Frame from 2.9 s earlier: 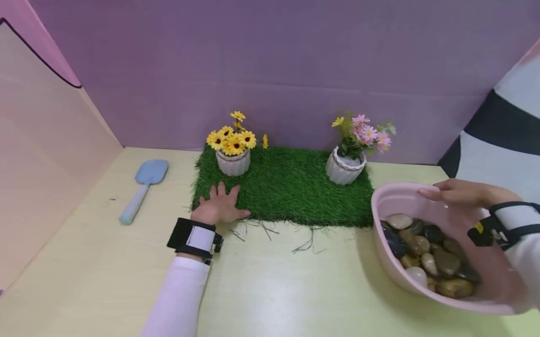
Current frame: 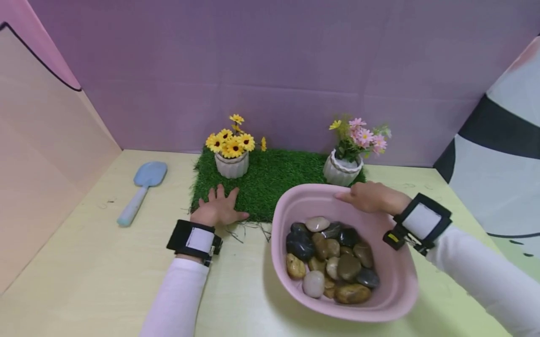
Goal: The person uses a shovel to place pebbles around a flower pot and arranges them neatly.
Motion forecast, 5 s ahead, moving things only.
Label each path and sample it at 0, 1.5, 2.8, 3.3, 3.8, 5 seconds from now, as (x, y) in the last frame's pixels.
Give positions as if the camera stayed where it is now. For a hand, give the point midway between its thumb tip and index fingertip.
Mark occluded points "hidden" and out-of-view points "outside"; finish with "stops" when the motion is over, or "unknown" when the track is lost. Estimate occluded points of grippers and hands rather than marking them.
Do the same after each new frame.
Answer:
pink plastic basin of pebbles: (343, 253) (304, 241) (295, 238) stops
right hand: (344, 200) (315, 192) (313, 171) unknown

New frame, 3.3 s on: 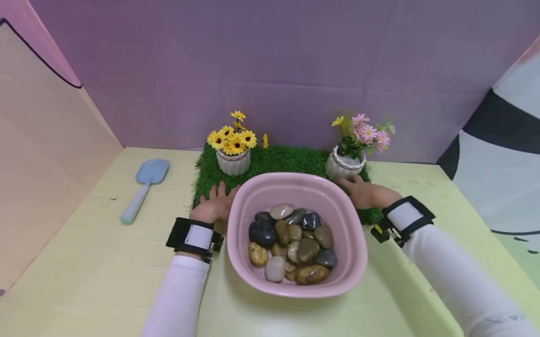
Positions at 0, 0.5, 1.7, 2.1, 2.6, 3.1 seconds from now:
light blue toy shovel: (148, 182) (148, 182) (148, 182) (148, 182) (155, 171) (157, 172)

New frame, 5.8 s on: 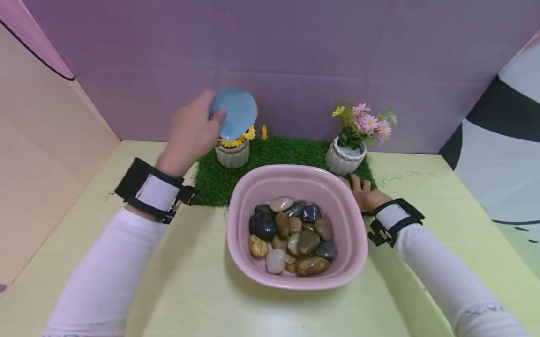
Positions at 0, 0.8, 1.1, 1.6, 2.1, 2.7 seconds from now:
light blue toy shovel: (230, 122) (256, 140) (262, 145) (275, 147) (278, 147) hidden
left hand: (225, 108) (251, 123) (254, 119) (260, 128) (263, 129) unknown

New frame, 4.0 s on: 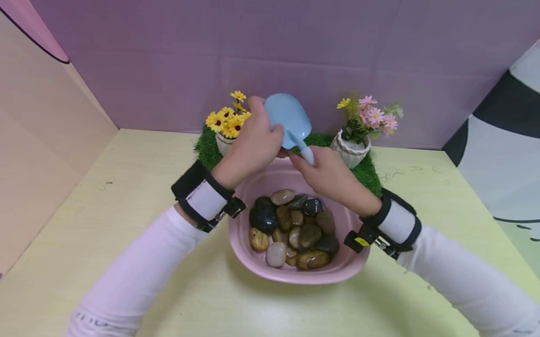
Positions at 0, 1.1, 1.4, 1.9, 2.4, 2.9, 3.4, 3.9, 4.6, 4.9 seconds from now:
light blue toy shovel: (294, 133) (306, 137) (311, 133) (314, 134) (312, 134) (297, 141) (303, 161) (329, 176) (329, 181) (327, 183)
left hand: (277, 114) (257, 163) (252, 168) (256, 176) stops
right hand: (298, 163) (317, 164) (322, 161) (324, 162) (323, 162) (313, 167) (328, 164) (354, 173) stops

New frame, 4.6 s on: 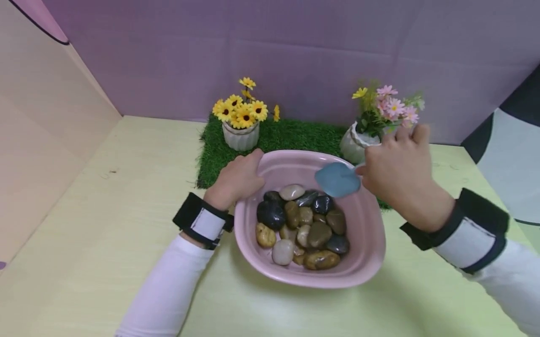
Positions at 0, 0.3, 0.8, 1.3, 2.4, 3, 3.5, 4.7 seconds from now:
light blue toy shovel: (343, 178) (341, 180) (343, 192) (339, 199) (342, 209) (336, 202) (329, 200) (304, 205)
glossy black pebble: (322, 204) (322, 204) (322, 204) (311, 202) (316, 205) (315, 201) (311, 200) (291, 200)
right hand: (371, 170) (367, 172) (367, 189) (362, 202) (371, 214) (371, 214) (352, 212) (332, 217)

